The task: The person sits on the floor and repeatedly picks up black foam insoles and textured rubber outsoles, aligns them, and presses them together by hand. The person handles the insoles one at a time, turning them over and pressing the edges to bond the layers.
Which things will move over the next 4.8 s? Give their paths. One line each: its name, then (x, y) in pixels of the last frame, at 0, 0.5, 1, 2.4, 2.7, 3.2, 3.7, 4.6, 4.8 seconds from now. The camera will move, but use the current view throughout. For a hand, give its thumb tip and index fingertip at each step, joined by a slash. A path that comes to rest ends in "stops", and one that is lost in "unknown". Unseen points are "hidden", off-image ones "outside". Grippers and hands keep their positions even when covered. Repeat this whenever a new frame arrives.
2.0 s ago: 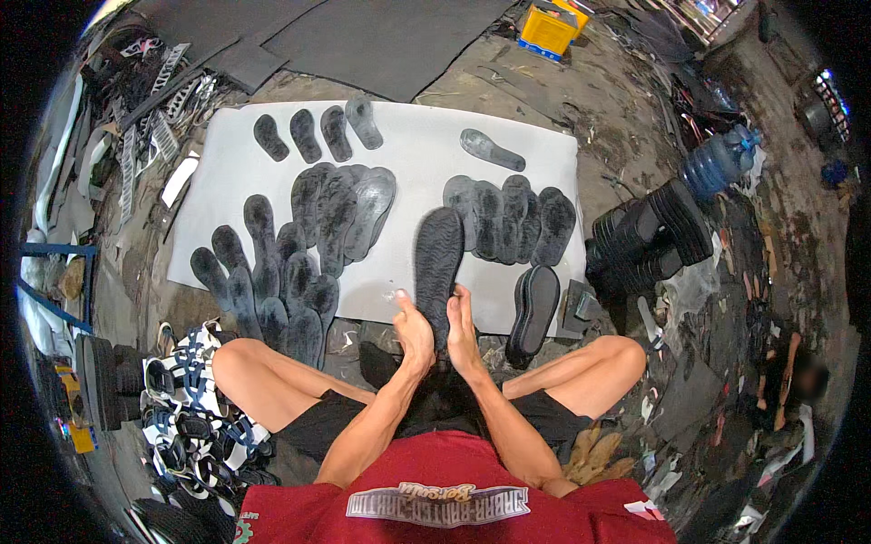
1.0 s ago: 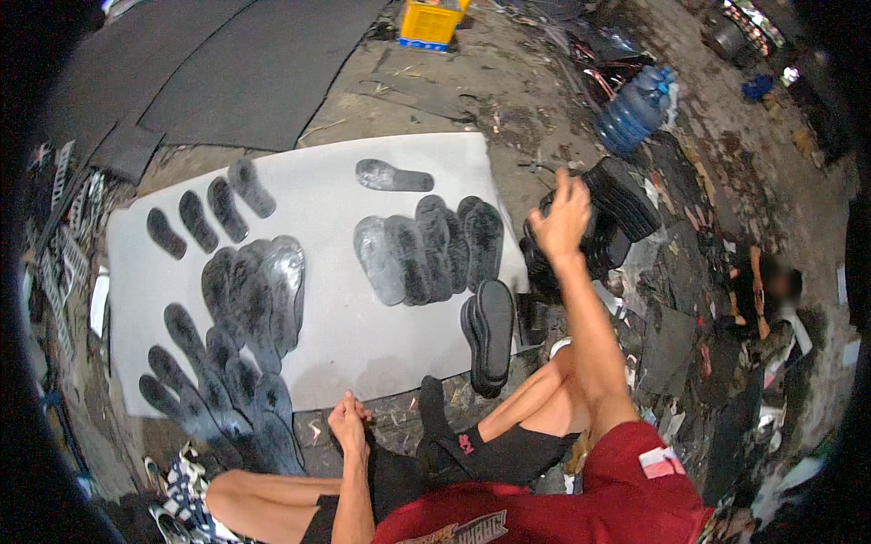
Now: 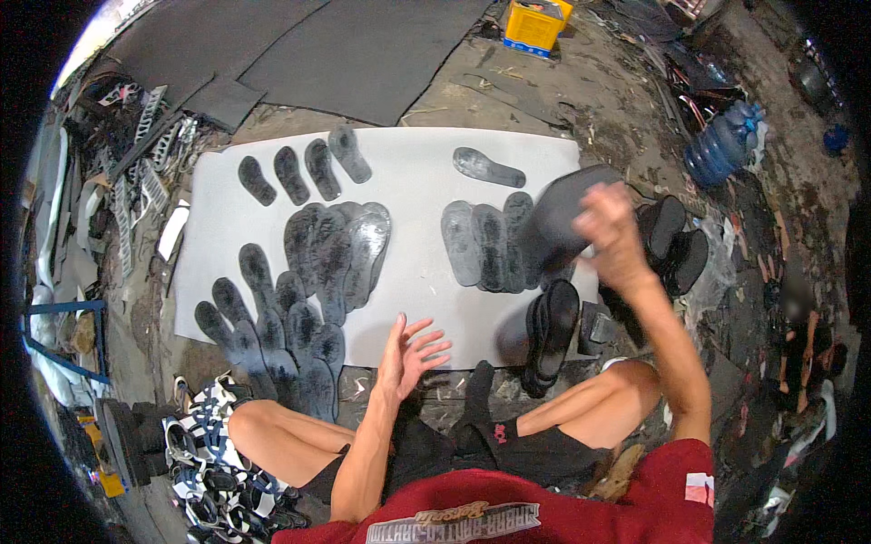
stack of black foam soles: (565, 218) (419, 338) (422, 340) (410, 348) stops
black textured rubber outsole: (489, 167) (489, 167) (489, 167) (492, 403) (515, 385) (496, 361) (403, 431) stops
black foam sole: hidden hidden hidden (411, 326) (411, 335) (374, 382) (400, 428) stops
left hand: (401, 319)/(427, 324) (421, 336)/(398, 312) (424, 346)/(400, 318) (419, 303)/(381, 289) (418, 310)/(399, 292) (301, 349)/(318, 312) (323, 396)/(369, 316) (354, 397)/(392, 347) (356, 383)/(389, 367)
right hand: (577, 246)/(577, 222) (503, 216)/(505, 195) (506, 182)/(510, 164) (516, 383)/(478, 386) (545, 359)/(509, 361) (516, 340)/(494, 332) (422, 465)/(420, 432) (425, 460)/(424, 424) (424, 457)/(419, 420)

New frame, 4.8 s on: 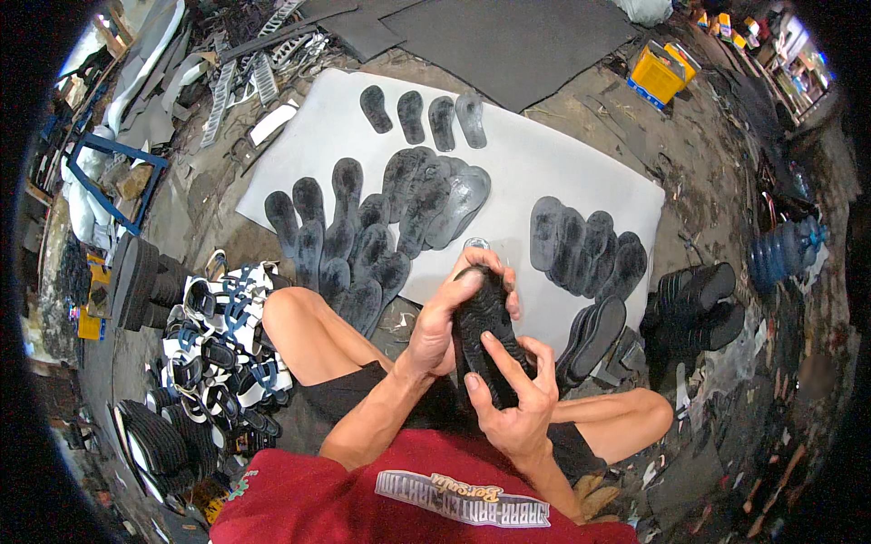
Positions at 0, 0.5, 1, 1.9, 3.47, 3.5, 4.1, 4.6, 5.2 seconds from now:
black textured rubber outsole: (486, 333) (496, 321) (548, 376) (524, 384) (472, 395) (472, 390) (493, 319) (478, 307) (494, 279)
black foam sole: (474, 337) (486, 333) (536, 368) (514, 376) (468, 397) (469, 392) (484, 316) (470, 304) (484, 281)
left hand: (461, 272)/(493, 271) (406, 290)/(443, 263) (528, 355)/(557, 397) (507, 369)/(541, 379) (482, 330)/(493, 338) (481, 326)/(491, 336) (476, 247)/(474, 288) (420, 248)/(444, 254) (461, 299)/(474, 302)
right hand: (471, 379)/(487, 337) (572, 342)/(570, 329) (599, 334)/(598, 332) (557, 349)/(569, 338) (494, 343)/(498, 347) (496, 340)/(497, 345) (512, 295)/(511, 298) (516, 313)/(508, 321) (525, 306)/(507, 327)

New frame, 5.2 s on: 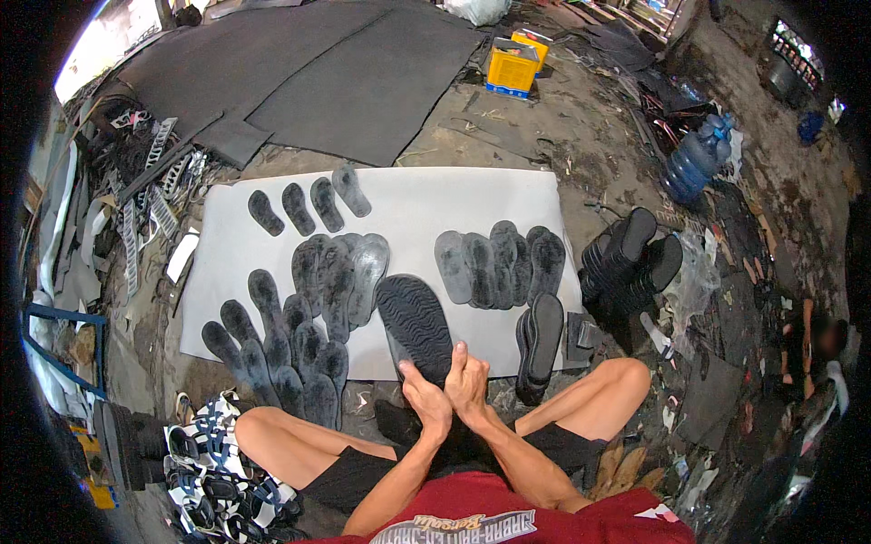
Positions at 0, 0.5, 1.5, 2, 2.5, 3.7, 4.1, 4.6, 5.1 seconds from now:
black textured rubber outsole: (419, 333) (439, 345) hidden hidden hidden hidden hidden hidden hidden
black foam sole: (416, 336) (435, 347) (427, 200) stops
black textured rubber outsole: (351, 192) (351, 192) (351, 192) (353, 187) (452, 247) (511, 395) (505, 372) (400, 393) (392, 398)
black foam sole: hidden hidden hidden hidden hidden (403, 344) (398, 367) (415, 384) (414, 385)
left hand: (396, 364)/(413, 360) (426, 352)/(417, 352) (380, 388)/(391, 402) (385, 386)/(387, 388) (374, 362)/(377, 369) (400, 320)/(373, 320) (344, 332)/(352, 296) (359, 353)/(395, 301) (361, 355)/(398, 301)
right hand: (456, 346)/(451, 369) (448, 346)/(450, 323) (388, 242)/(396, 234) (368, 217)/(382, 207) (481, 235)/(458, 245) (518, 376)/(494, 379) (500, 358)/(491, 339) (426, 429)/(430, 389) (427, 426)/(429, 387)

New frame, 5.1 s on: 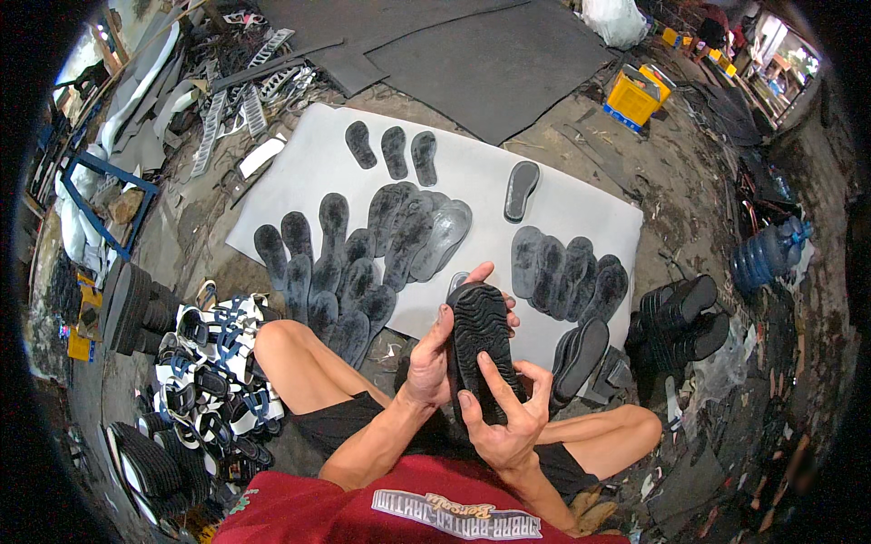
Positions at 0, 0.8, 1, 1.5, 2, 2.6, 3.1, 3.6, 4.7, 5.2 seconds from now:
black textured rubber outsole: (485, 347) (464, 350) (483, 344) (534, 398) (529, 406) (516, 413) (500, 414) (499, 415) (480, 369) (482, 337)
black foam sole: (471, 351) (458, 358) (470, 354) (518, 394) (513, 402) (502, 407) (492, 412) (492, 414) (477, 367) (479, 338)
left hand: (439, 303)/(486, 267) (410, 289)/(433, 273) (379, 303)/(422, 290) (506, 383)/(535, 422) (496, 400)/(525, 434) (485, 408)/(509, 392) (515, 388)/(518, 368) (510, 375)/(518, 370) (449, 309)/(461, 328) (441, 320)/(457, 326)
right hand: (462, 396)/(484, 358) (494, 392)/(513, 351) (544, 373)/(544, 358) (573, 359)/(577, 357) (559, 370)/(569, 365) (524, 384)/(534, 378) (521, 390)/(533, 376) (527, 381)/(543, 370) (521, 349)/(502, 354) (510, 346)/(496, 360)

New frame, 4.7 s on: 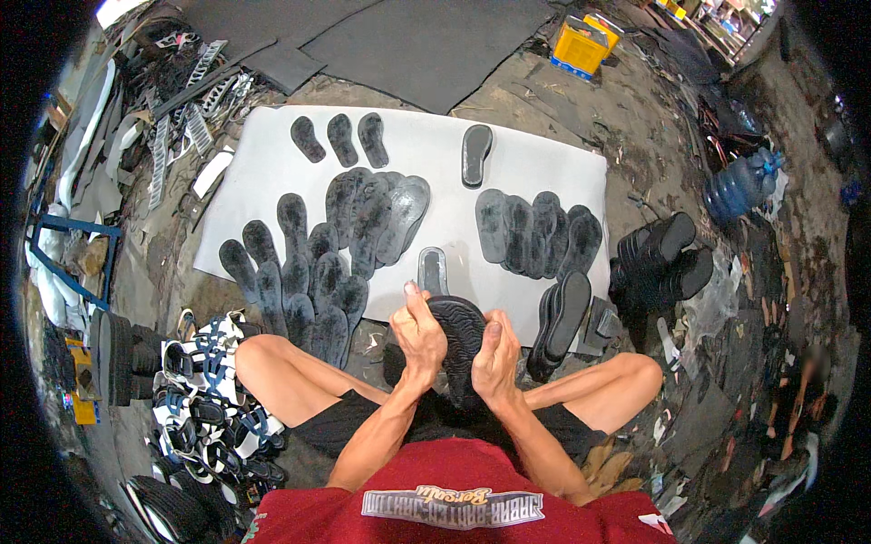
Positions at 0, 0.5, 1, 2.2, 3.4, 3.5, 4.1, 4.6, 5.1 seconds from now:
black textured rubber outsole: (459, 345) (456, 312) (443, 285) hidden hidden hidden hidden hidden hidden
black foam sole: (459, 343) (456, 312) (443, 285) (474, 152) stops
black textured rubber outsole: (372, 140) (372, 140) (372, 140) (368, 126) (485, 393) (495, 395) (526, 360) (527, 320) (448, 333)
black foam sole: hidden hidden hidden hidden (429, 295) (429, 297) (414, 301) (383, 300) (423, 336)
left hand: (417, 289)/(435, 305) (413, 301)/(432, 303) (424, 309)/(442, 322) (422, 306)/(416, 307) (446, 283)/(405, 265) (441, 282)/(405, 265) (428, 280)/(401, 265) (346, 268)/(356, 236) (371, 296)/(408, 247)
right hand: (499, 317)/(482, 325) (488, 314)/(478, 331) (473, 308)/(466, 322) (371, 170)/(381, 140) (504, 376)/(464, 384) (512, 374)/(473, 375) (549, 345)/(514, 338) (549, 307)/(521, 305) (445, 389)/(460, 342)

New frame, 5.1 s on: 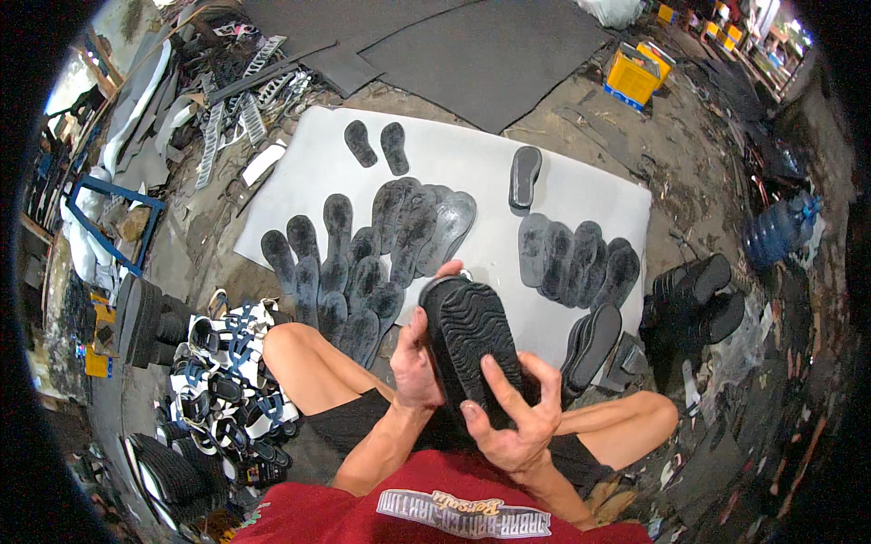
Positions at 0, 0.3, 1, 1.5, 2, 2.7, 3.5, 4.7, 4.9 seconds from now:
black textured rubber outsole: (478, 347) (483, 345) (480, 342) (476, 346) (448, 342) (531, 404) (511, 419) (471, 423) (469, 421)
black foam sole: (453, 348) (464, 351) (465, 350) (462, 354) (442, 348) (526, 394) (507, 411) (471, 416) (469, 416)
left hand: (410, 303)/(451, 261) (426, 313)/(472, 264) (434, 309)/(474, 263) (437, 310)/(475, 270) (396, 294)/(405, 267) (511, 379)/(548, 414) (510, 358)/(543, 353) (479, 370)/(494, 364) (479, 363)/(489, 358)
right hand: (465, 402)/(488, 359) (464, 399)/(487, 358) (467, 391)/(486, 350) (465, 391)/(481, 349) (510, 377)/(516, 347) (577, 358)/(582, 338) (541, 376)/(546, 364) (499, 376)/(514, 365) (494, 370)/(493, 373)

